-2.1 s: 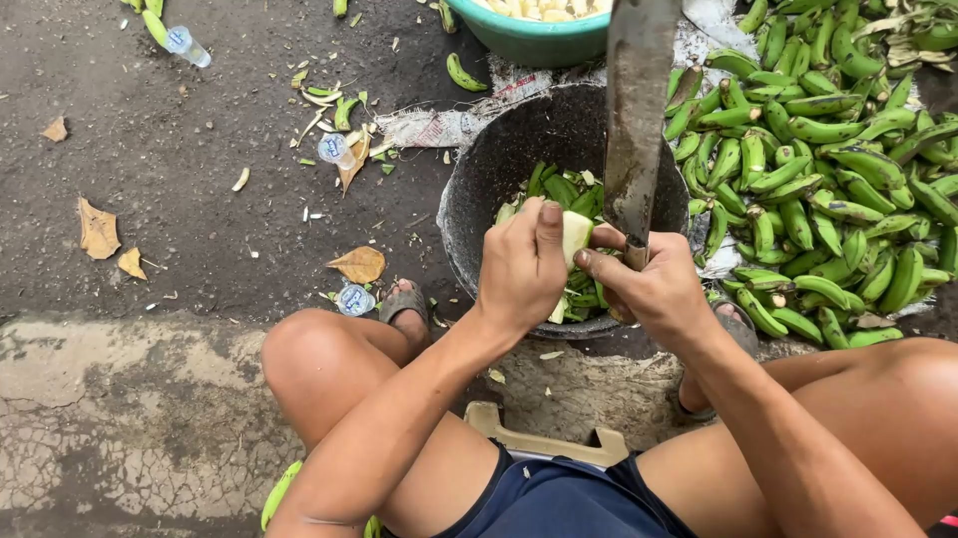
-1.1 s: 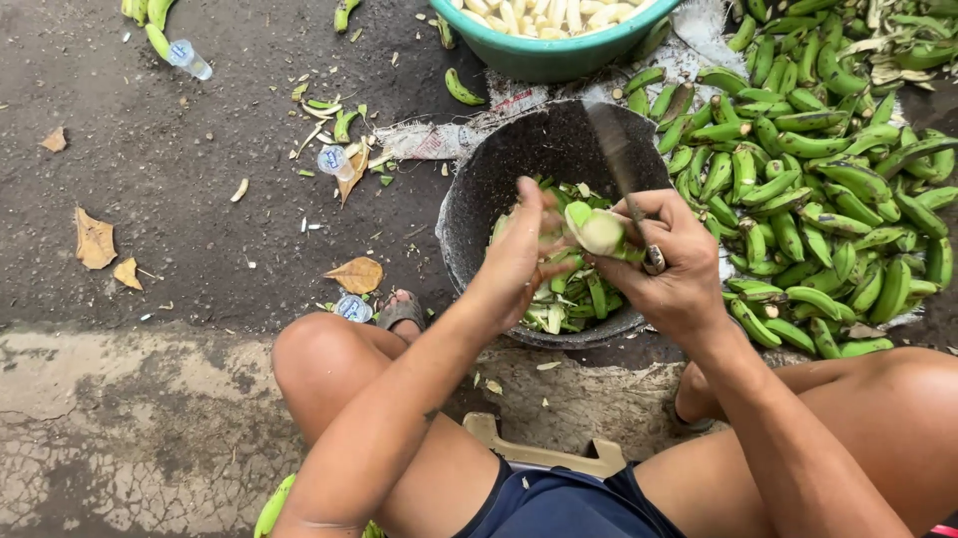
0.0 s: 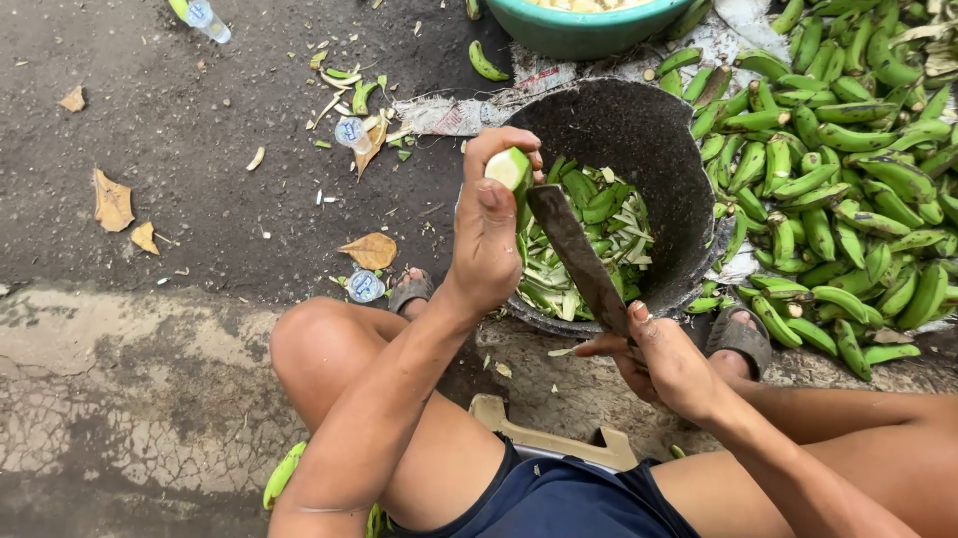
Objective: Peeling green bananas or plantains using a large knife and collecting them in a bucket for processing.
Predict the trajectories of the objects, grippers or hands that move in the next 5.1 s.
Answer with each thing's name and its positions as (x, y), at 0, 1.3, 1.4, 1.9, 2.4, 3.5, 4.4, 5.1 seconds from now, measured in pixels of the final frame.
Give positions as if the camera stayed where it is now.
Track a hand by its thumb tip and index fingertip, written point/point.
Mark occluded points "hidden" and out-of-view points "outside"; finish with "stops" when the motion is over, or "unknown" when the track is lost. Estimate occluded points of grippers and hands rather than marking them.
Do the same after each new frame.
large cleaver knife: (584, 266) (793, 138) (757, 143) (608, 252) (592, 250) (582, 239) (581, 234) (582, 226)
green banana: (513, 185) (632, 209) (605, 224) (533, 191) (528, 202) (525, 184) (531, 197) (533, 191)
left hand: (481, 180)/(536, 140) (579, 210)/(557, 170) (564, 193)/(612, 198) (569, 205)/(552, 163) (549, 213)/(542, 174) (478, 159)/(531, 162) (489, 156)/(540, 174) (491, 171)/(539, 171)
right hand: (632, 300)/(613, 384) (661, 253)/(658, 224) (632, 271)/(631, 243) (664, 300)/(605, 308) (640, 304)/(592, 326) (626, 278)/(588, 325) (628, 261)/(614, 329) (627, 265)/(581, 317)

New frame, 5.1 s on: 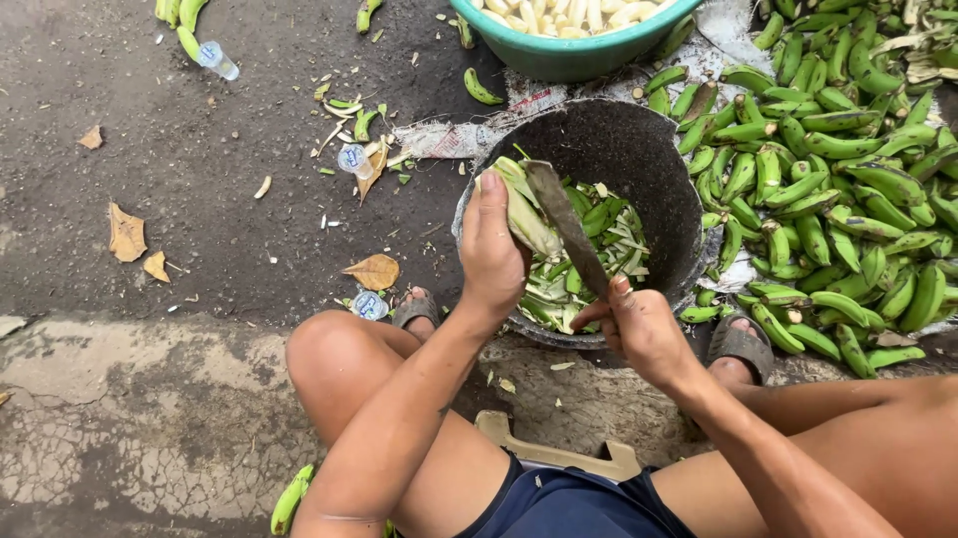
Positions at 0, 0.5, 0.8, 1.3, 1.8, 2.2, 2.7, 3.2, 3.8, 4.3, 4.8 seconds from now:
large cleaver knife: (573, 239) (665, 170) (671, 160) (728, 149) (714, 156) (690, 148) (653, 168) (645, 171) (668, 161) (783, 126) (651, 159)
green banana: (522, 206) (559, 247) (568, 252) (610, 269) (622, 268) (604, 250) (609, 257) (607, 259) (621, 266) (516, 174) (613, 210)
left hand: (481, 189)/(528, 188) (544, 196)/(570, 200) (547, 193)/(570, 211) (621, 286)/(622, 214) (625, 284)/(628, 227) (616, 256)/(601, 211) (620, 266)/(609, 231) (615, 261)/(607, 230) (624, 264)/(620, 231) (514, 171)/(511, 143) (605, 185)/(617, 183)
right hand: (617, 275)/(576, 327) (601, 275)/(616, 246) (609, 261)/(606, 250) (625, 268)/(627, 247) (645, 271)/(619, 272) (622, 276)/(624, 255) (614, 299)/(608, 298) (613, 287)/(622, 291) (632, 275)/(635, 301) (699, 214)/(688, 217) (605, 263)/(619, 262)

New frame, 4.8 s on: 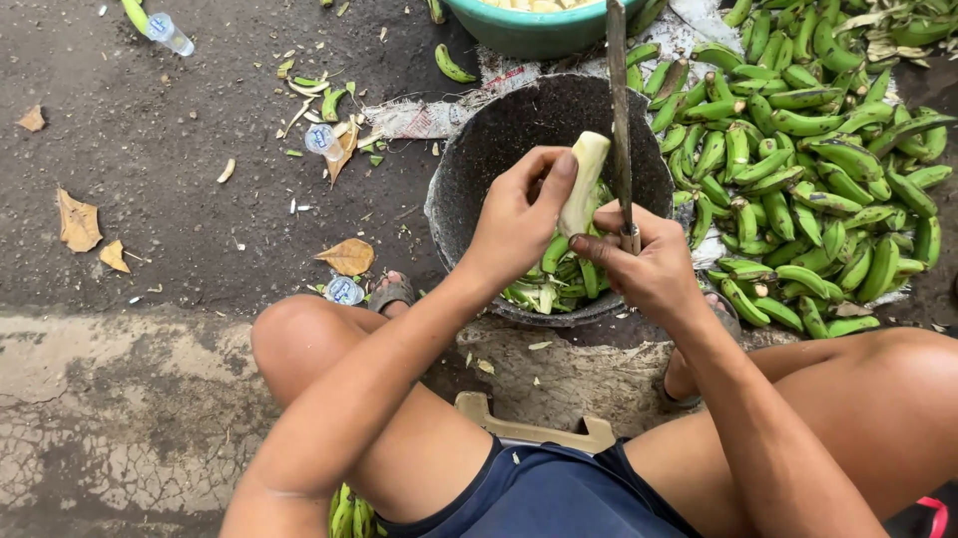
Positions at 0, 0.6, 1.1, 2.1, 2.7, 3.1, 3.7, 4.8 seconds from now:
large cleaver knife: (620, 131) (535, 289) (527, 297) (542, 292) (654, 205) (825, 171) (862, 100) (631, 149)
green banana: (582, 184) (547, 186) (559, 193) (562, 201) (568, 221) (569, 223) (544, 213) (556, 241)
left hand: (572, 157)/(586, 156) (523, 130)/(556, 185) (541, 142)/(570, 187) (518, 162)/(569, 179) (577, 172)/(593, 185) (567, 173)/(590, 214) (539, 167)/(556, 178) (545, 183)/(579, 184)
right hand: (575, 239)/(589, 237) (582, 323)/(626, 310) (582, 323)/(628, 315) (594, 312)/(631, 307) (568, 282)/(571, 260) (658, 222)/(647, 228) (736, 174)/(728, 189) (666, 229)/(636, 270)

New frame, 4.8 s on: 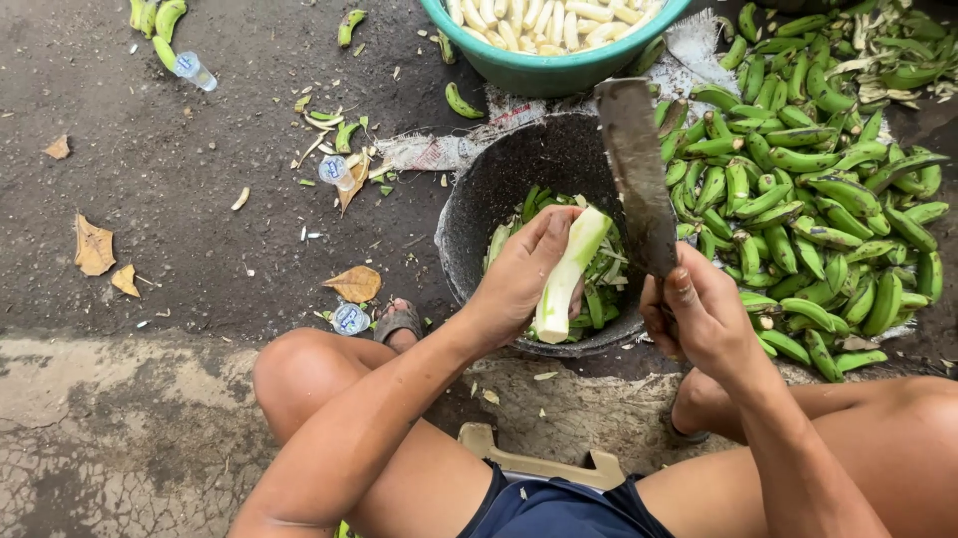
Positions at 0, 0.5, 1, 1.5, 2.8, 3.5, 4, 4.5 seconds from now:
large cleaver knife: (641, 187) (629, 200) (571, 232) (593, 233) (641, 216) (612, 215) (629, 202) (678, 176)
green banana: (569, 273) (567, 281) (553, 283) (583, 293) (548, 200) (558, 228) (584, 246) (566, 212)
left hand: (559, 218)/(590, 219) (573, 222)/(601, 220) (554, 229)/(577, 241) (576, 235)/(601, 268) (556, 207)/(527, 197) (576, 228)/(541, 218) (607, 251)/(575, 238) (576, 229)/(565, 204)
right hand: (676, 264)/(647, 302) (680, 261)/(646, 317) (634, 286)/(626, 338) (598, 268)/(641, 325) (660, 260)/(650, 305) (635, 255)/(632, 305) (626, 235)/(646, 303) (687, 238)/(687, 269)

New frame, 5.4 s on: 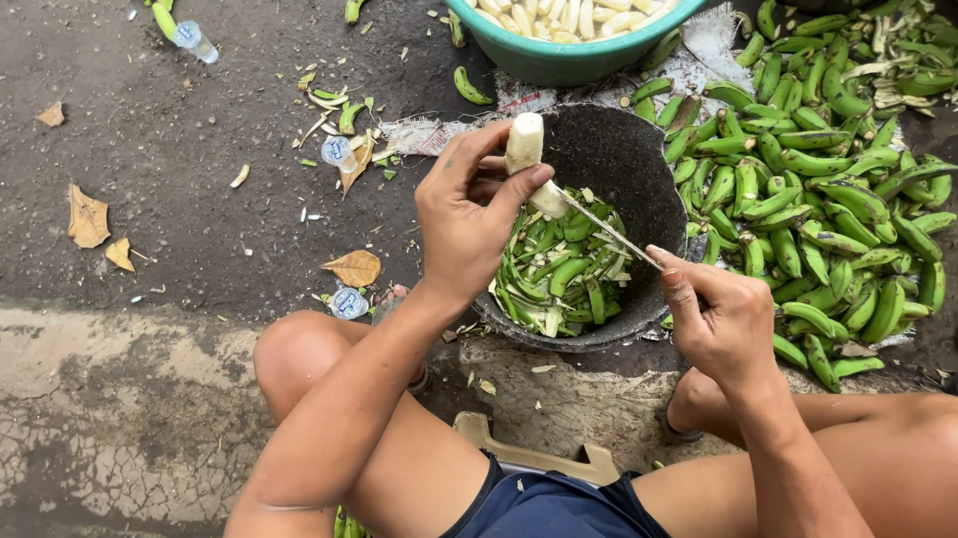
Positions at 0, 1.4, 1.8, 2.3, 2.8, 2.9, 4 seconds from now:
large cleaver knife: (614, 235) (588, 249) (573, 269) (667, 198) (685, 211) (699, 174) (730, 162)
green banana: (531, 164) (529, 204) (542, 211) (546, 226) hidden hidden hidden
left hand: (544, 167)/(515, 122) (507, 168)/(543, 194) (521, 177)/(556, 198) (535, 181)/(576, 202) (552, 119)/(571, 96) (569, 201)/(559, 175) (576, 272)/(572, 269)
right hand: (668, 266)/(651, 281) (646, 295)/(640, 262) (627, 305)/(624, 270) (652, 270)/(695, 305) (692, 277)/(721, 292) (688, 258)/(737, 290) (704, 257)/(717, 298)

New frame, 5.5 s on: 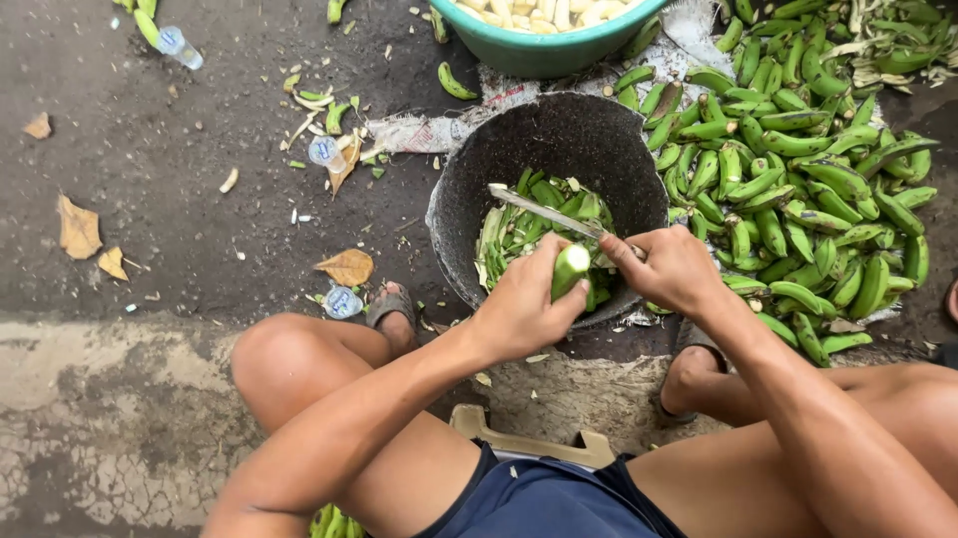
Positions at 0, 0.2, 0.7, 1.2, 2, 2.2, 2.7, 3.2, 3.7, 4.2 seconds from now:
large cleaver knife: (560, 218) (596, 177) (563, 241) (552, 247) (577, 258) (578, 265) (566, 250) (561, 235) (567, 239) (618, 157)
green banana: (569, 272) (540, 233) (548, 259) (563, 270) (486, 208) (488, 212) (485, 199) (510, 209) (514, 207) (585, 220)
left hand: (583, 290)/(575, 265) (561, 241)/(547, 216) (584, 276)/(562, 300) (585, 290)/(565, 309) (514, 222)/(513, 192) (510, 229)/(499, 192) (497, 203)/(512, 192) (451, 177)/(509, 176) (488, 181)/(517, 177) (593, 213)/(579, 179)
right hand: (604, 242)/(648, 284) (638, 220)/(617, 289) (613, 271)/(652, 303) (594, 273)/(630, 307) (627, 295)/(597, 345) (622, 298)/(604, 346) (611, 279)/(585, 340) (606, 267)/(577, 332) (608, 278)/(564, 343) (565, 250)/(579, 228)

